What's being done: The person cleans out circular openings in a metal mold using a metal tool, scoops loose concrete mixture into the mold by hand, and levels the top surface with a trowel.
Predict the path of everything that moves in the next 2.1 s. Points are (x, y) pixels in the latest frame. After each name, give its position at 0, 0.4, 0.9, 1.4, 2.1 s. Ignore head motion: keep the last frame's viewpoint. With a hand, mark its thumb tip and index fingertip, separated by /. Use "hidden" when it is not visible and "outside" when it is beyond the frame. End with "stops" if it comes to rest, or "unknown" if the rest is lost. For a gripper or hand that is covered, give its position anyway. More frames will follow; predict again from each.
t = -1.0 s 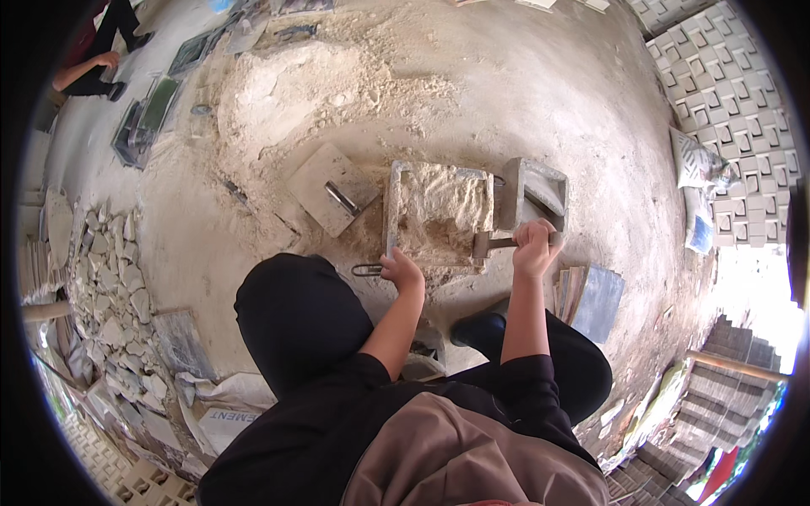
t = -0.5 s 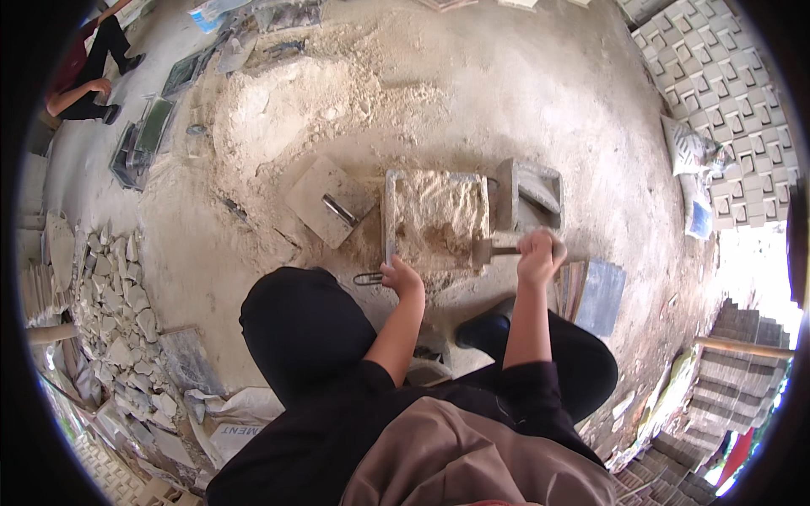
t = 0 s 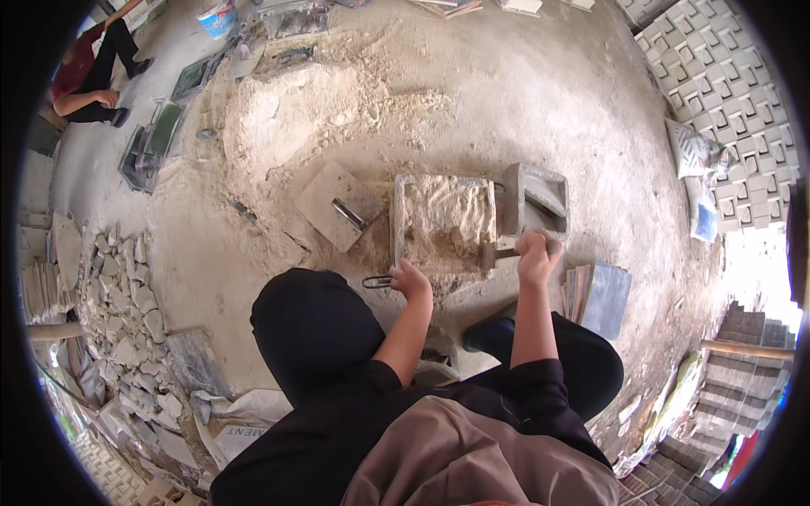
right hand: (534, 238)/(529, 254) (533, 239)/(526, 251) (535, 239)/(530, 256) (534, 231)/(531, 246) (559, 234)/(549, 250)

